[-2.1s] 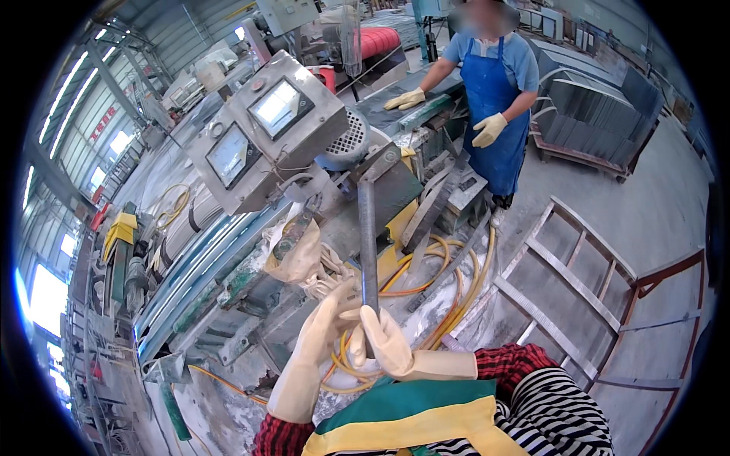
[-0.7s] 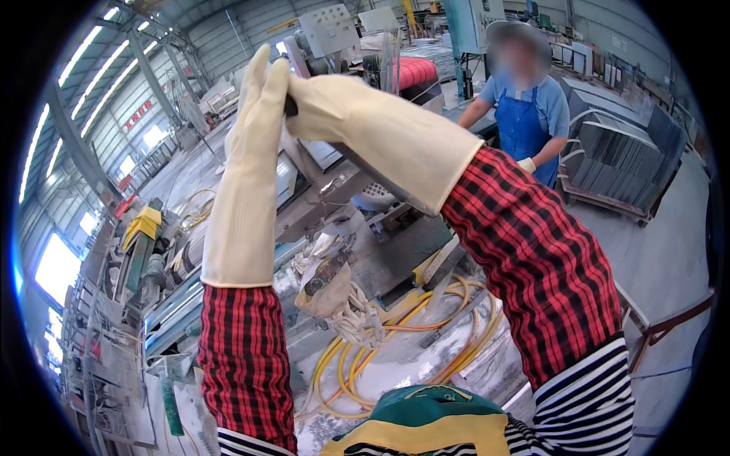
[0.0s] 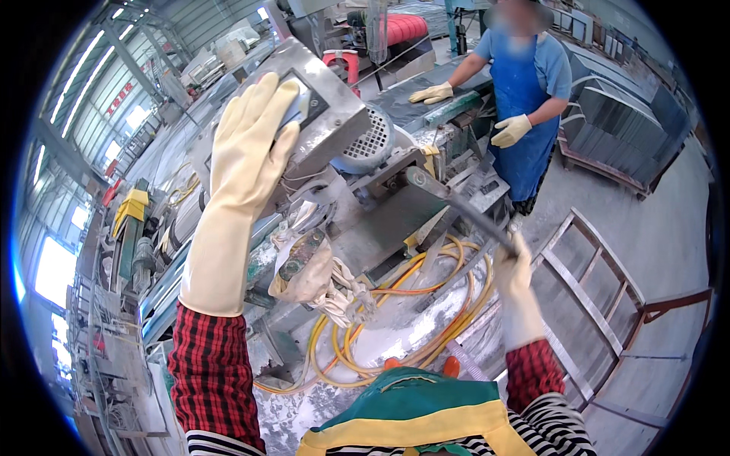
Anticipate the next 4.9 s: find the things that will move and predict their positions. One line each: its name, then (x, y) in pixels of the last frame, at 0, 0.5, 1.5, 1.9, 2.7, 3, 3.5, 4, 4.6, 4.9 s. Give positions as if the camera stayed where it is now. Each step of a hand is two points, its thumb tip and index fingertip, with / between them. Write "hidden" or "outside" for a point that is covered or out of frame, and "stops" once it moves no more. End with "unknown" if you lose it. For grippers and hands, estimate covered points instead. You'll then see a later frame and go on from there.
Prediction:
long metal crank handle: (470, 214) (409, 261) (440, 74) (510, 168) (392, 273) (338, 267) (439, 86) (500, 203) (399, 276) (350, 276)
left hand: (291, 122)/(293, 86) (298, 119)/(296, 86) (325, 99)/(321, 78) (327, 98)/(322, 81) (308, 109)/(300, 104) (339, 100)/(329, 86) (337, 100)/(333, 79) (333, 102)/(333, 78) (317, 115)/(311, 98) (328, 111)/(325, 80)
right hand: (519, 234)/(513, 235) (367, 376)/(376, 318) outside (560, 150)/(564, 165) (370, 364)/(337, 341) (309, 331)/(303, 310) outside (540, 217)/(539, 228) (361, 374)/(346, 339) (340, 334)/(293, 307)

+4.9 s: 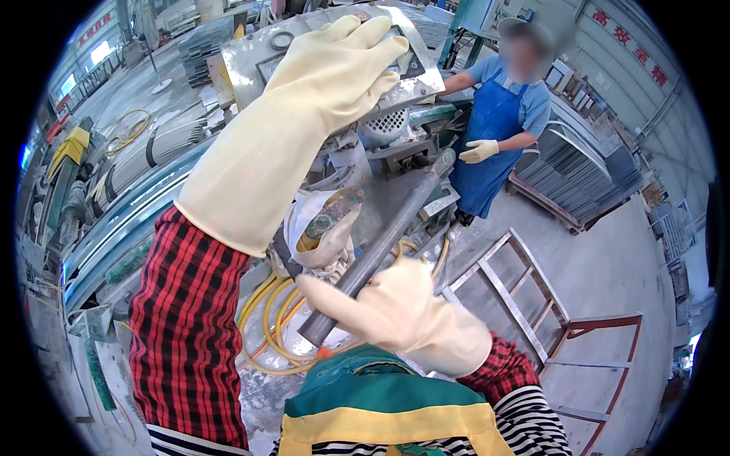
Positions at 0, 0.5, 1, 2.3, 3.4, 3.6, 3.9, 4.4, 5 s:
long metal crank handle: (382, 242) (434, 69) (489, 144) (387, 244) (489, 153) (470, 190) (442, 231) (415, 248) (330, 109)
left hand: (390, 74)/(400, 45) (382, 67)/(386, 45) (385, 64)/(388, 45) (389, 74)/(385, 54) (406, 66)/(405, 46) (395, 67)/(393, 47) (380, 65)/(372, 49) (392, 68)/(387, 55) (372, 72)/(389, 44)
right hand: (354, 309)/(312, 274) outside (541, 117)/(541, 118) (360, 289)/(337, 263) (539, 137)/(537, 140) (505, 202)/(502, 208) (446, 289)/(444, 287) (375, 343)/(359, 316) (289, 64)/outside

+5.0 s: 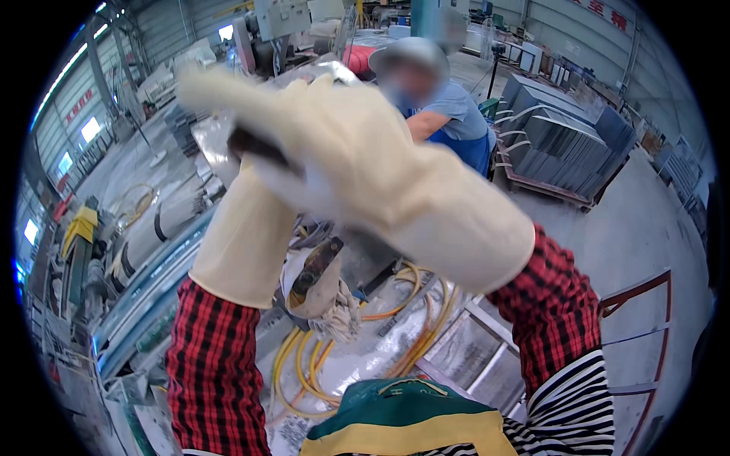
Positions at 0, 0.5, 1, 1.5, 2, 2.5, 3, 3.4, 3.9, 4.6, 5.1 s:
long metal crank handle: (302, 182) (449, 116) (440, 157) (449, 245) (425, 262) (408, 274) (364, 239) (373, 124) (465, 170) (447, 259) (420, 270)
left hand: (345, 130)/(352, 101) (348, 123)/(359, 91) (347, 126)/(359, 94) (361, 120)/(376, 93) (369, 122)/(379, 97) (360, 122)/(366, 96) (354, 125)/(358, 102) (358, 124)/(371, 109) (369, 109)/(383, 94) (358, 117)/(371, 100) (349, 122)/(362, 102)
right hand: (262, 153)/(226, 106) (456, 46)/(471, 36) (475, 105)/(485, 104) (498, 265)/(493, 274) (413, 358)/(431, 321) (394, 364)/(361, 346) (315, 308)/(313, 283) (334, 44)/(323, 16) (501, 123)/(503, 121) (483, 323)/(486, 309) (420, 372)/(388, 357)

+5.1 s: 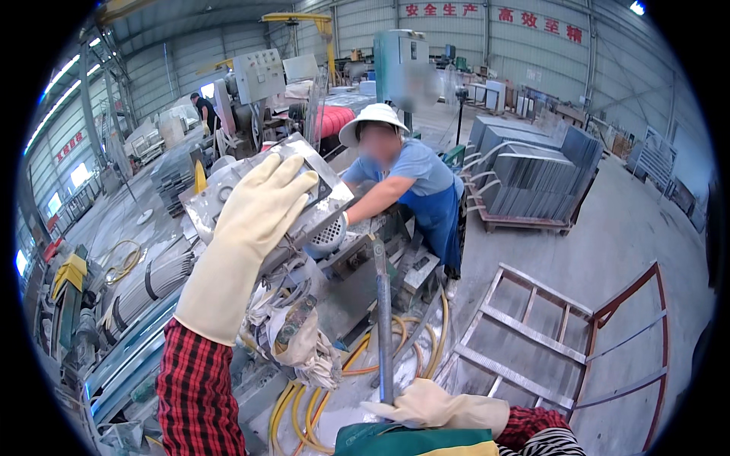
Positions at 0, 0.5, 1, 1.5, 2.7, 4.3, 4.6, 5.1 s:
long metal crank handle: (384, 319) (311, 310) (339, 178) (383, 172) (405, 183) (380, 241) stops
left hand: (300, 196)/(310, 177) (292, 201)/(303, 180) (297, 195)/(308, 177) (300, 186)/(309, 170) (312, 183)/(318, 171) (304, 195)/(314, 166) stops
right hand: (401, 411)/(367, 402) (267, 385)/(221, 370) (286, 97)/(290, 98) (366, 87)/(370, 84) (412, 98)/(411, 96) (422, 367)/(416, 364) (397, 389)/(391, 389) (377, 405)/(371, 405)

